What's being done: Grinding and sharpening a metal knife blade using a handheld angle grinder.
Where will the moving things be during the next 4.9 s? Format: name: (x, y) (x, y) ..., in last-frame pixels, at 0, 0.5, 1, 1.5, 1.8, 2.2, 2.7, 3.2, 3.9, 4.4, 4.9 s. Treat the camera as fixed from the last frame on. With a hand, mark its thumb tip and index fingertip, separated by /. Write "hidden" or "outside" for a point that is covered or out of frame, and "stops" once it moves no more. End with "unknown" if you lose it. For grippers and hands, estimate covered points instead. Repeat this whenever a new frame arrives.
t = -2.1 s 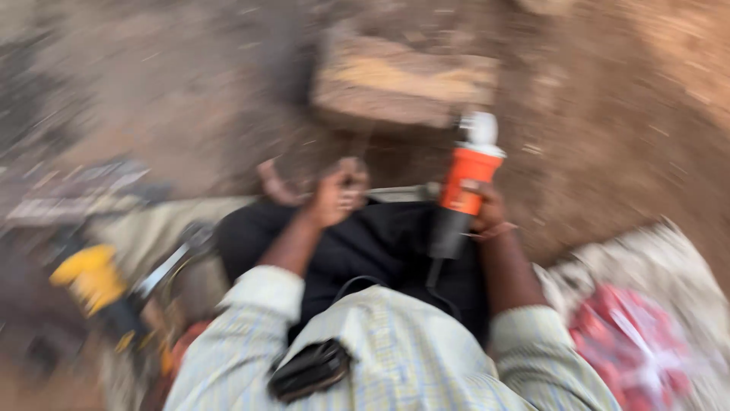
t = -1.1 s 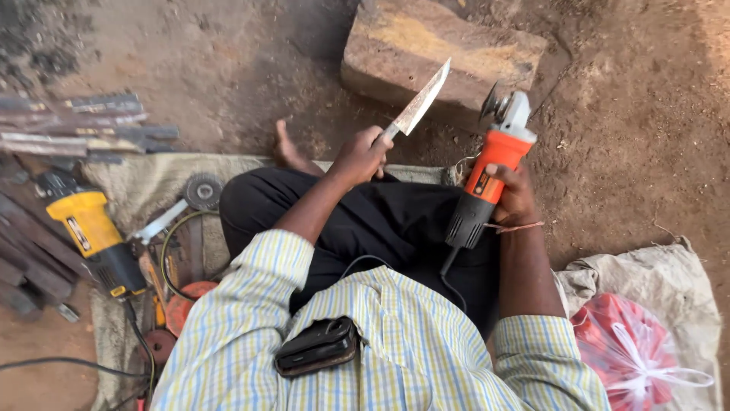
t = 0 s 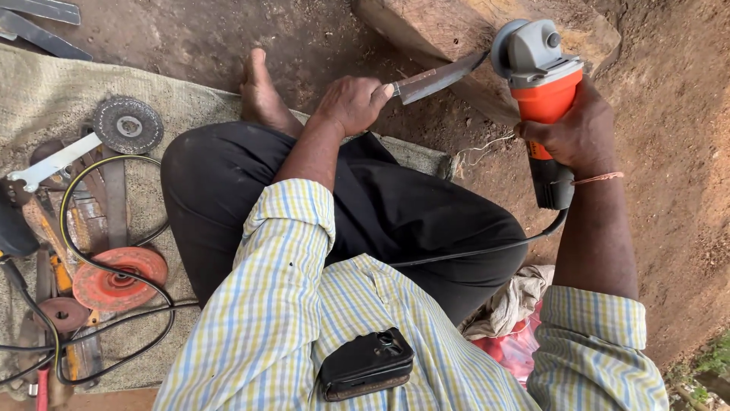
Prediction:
orange angle grinder: (545, 105) (538, 109) (540, 102) (531, 106) (533, 102) (530, 105) (505, 121) (457, 129) (543, 101) (455, 135) (526, 103)
metal knife blade: (430, 81) (431, 81) (430, 81) (430, 82) (431, 82) (429, 83) (425, 86) (450, 64) (430, 76) (456, 67) (428, 89)
right hand: (520, 127)/(555, 84) (517, 128)/(553, 82) (518, 128)/(553, 81) (511, 133)/(552, 88) (510, 128)/(554, 83) (508, 138)/(553, 95) (488, 153)/(528, 108) (451, 165)/(483, 110) (508, 128)/(558, 82) (453, 165)/(485, 119) (505, 134)/(552, 91)

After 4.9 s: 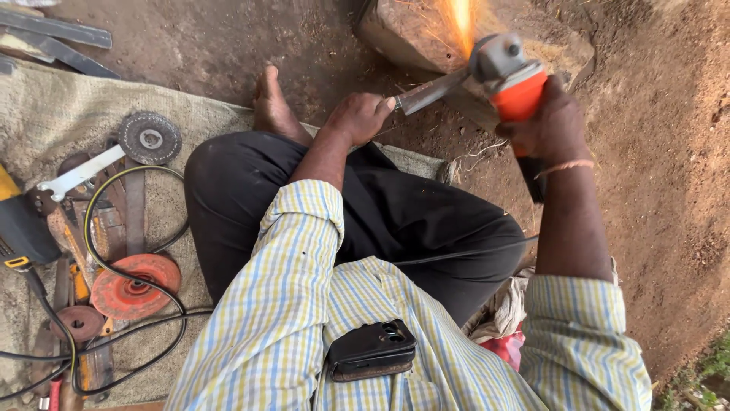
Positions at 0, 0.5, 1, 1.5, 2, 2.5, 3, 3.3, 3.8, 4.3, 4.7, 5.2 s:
orange angle grinder: (518, 103) (540, 117) (523, 85) (510, 59) (501, 57) (503, 60) (505, 62) (502, 63) (506, 63) (502, 64) stops
metal knife blade: (427, 94) (422, 74) (415, 49) (421, 56) (420, 57) stops
left hand: (394, 99)/(381, 113) (402, 107)/(386, 116) (407, 86)/(414, 105) (412, 99)/(405, 119) stops
right hand: (501, 132)/(541, 91) (512, 137)/(549, 100) (497, 110)/(535, 76) (488, 81)/(523, 46) (482, 80)/(515, 46) (481, 82)/(513, 47) (484, 83)/(514, 48) (482, 85)/(507, 49) (488, 85)/(512, 53) (480, 86)/(508, 52) stops

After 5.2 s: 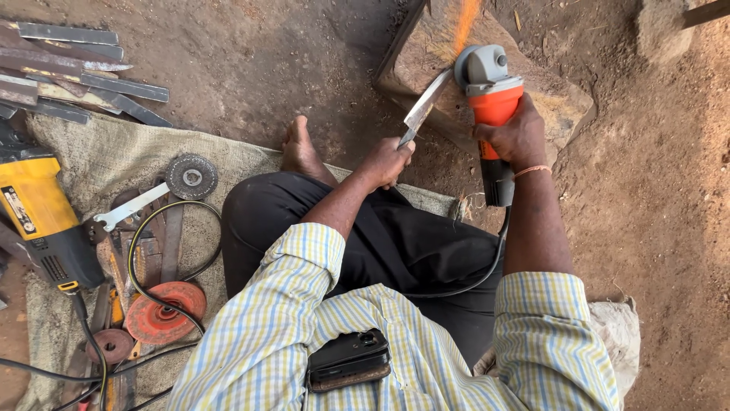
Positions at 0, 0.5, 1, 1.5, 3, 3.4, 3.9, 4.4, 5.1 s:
orange angle grinder: (495, 113) (484, 115) (451, 140) (516, 113) (543, 203) (537, 190) (536, 200) (535, 209) (528, 236)
metal knife blade: (421, 108) (419, 110) (442, 77) (424, 107) outside hidden hidden hidden hidden
left hand: (413, 143)/(406, 160) (414, 141)/(407, 160) (413, 142)/(406, 159) (413, 143)/(406, 159) (36, 30)/(18, 24) outside outside outside (104, 77)/(66, 76)
right hand: (476, 132)/(507, 102) (468, 137)/(500, 102) (444, 167)/(468, 123) (491, 132)/(522, 100) (405, 75)/(385, 62) (313, 31)/(302, 29) (336, 31)/(320, 38) (354, 53)/(340, 69) (532, 230)/(526, 217)

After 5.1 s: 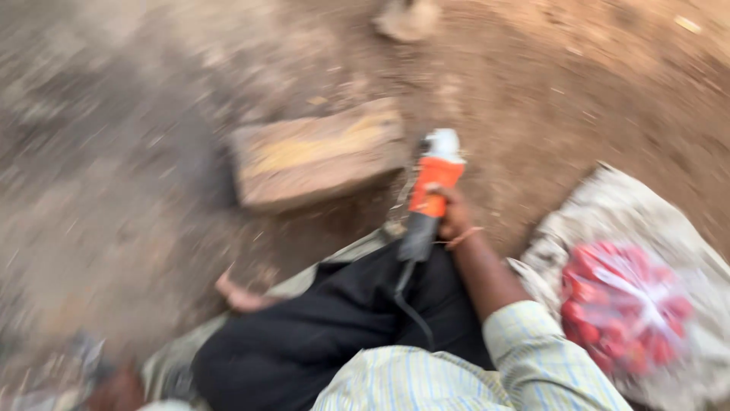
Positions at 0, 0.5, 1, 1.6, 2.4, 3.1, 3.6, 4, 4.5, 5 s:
orange angle grinder: (433, 192) (405, 198) (412, 190) (418, 193) (432, 176) (343, 150) (329, 153) stops
metal knife blade: hidden hidden hidden (262, 202) (281, 209) (283, 205) (290, 199) stops
right hand: (427, 187)/(421, 182) (404, 196)/(393, 183) (409, 189)/(399, 178) (415, 189)/(406, 183) (432, 168)/(419, 161) (342, 171)/(341, 132) (330, 176)/(331, 138) stops

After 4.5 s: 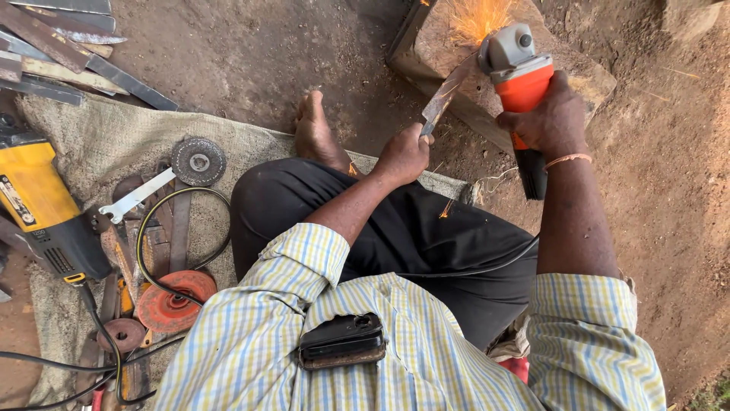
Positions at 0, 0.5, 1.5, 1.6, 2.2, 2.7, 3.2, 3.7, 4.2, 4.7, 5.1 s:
orange angle grinder: (522, 97) (522, 96) (521, 100) (519, 99) (516, 100) (522, 99) (510, 103) (519, 101) (508, 108) (503, 114) (520, 117)
right hand: (500, 122)/(545, 88) (500, 122)/(546, 88) (499, 123)/(544, 88) (498, 124)/(543, 87) (497, 125)/(540, 89) (499, 124)/(543, 90) (498, 132)/(540, 98) (492, 129)/(535, 93) (491, 137)/(529, 105) (488, 147)/(523, 118) (497, 142)/(536, 117)

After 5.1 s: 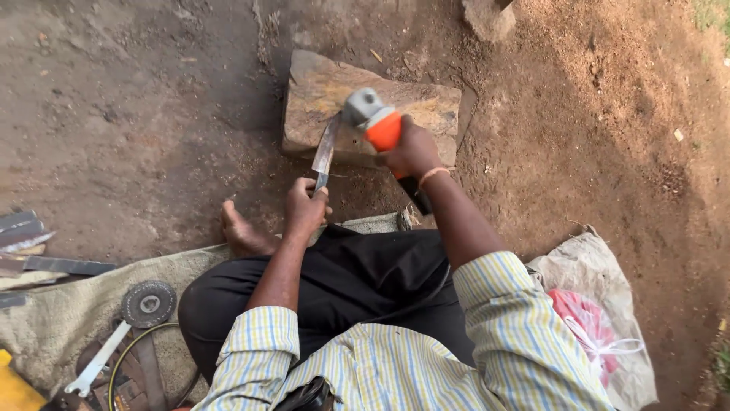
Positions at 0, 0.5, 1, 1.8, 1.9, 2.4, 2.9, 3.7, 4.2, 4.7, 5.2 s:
orange angle grinder: (386, 135) (447, 137) (453, 145) (487, 186) (491, 185) (616, 260) (590, 240) (484, 204) stops
metal knife blade: (325, 152) (326, 105) (326, 105) (326, 105) (326, 105) (326, 105) (326, 105) (325, 102) (344, 111) (325, 134) (331, 136)
left hand: (324, 187)/(321, 185) (402, 186)/(395, 152) (492, 286)/(503, 236) (328, 265)/(313, 253) (371, 277)/(360, 261) (486, 302)/(473, 270) (396, 211)/(386, 189) (320, 135)/(321, 138) (328, 156)/(332, 159) (318, 172)/(325, 171) (324, 170)/(332, 168)
right hand: (380, 161)/(398, 129) (429, 148)/(443, 127) (437, 164)/(451, 140) (495, 179)/(477, 169) (498, 181)/(478, 171) (629, 269)/(618, 223) (600, 256)/(576, 204) (497, 202)/(473, 182) (492, 197)/(464, 184) stops

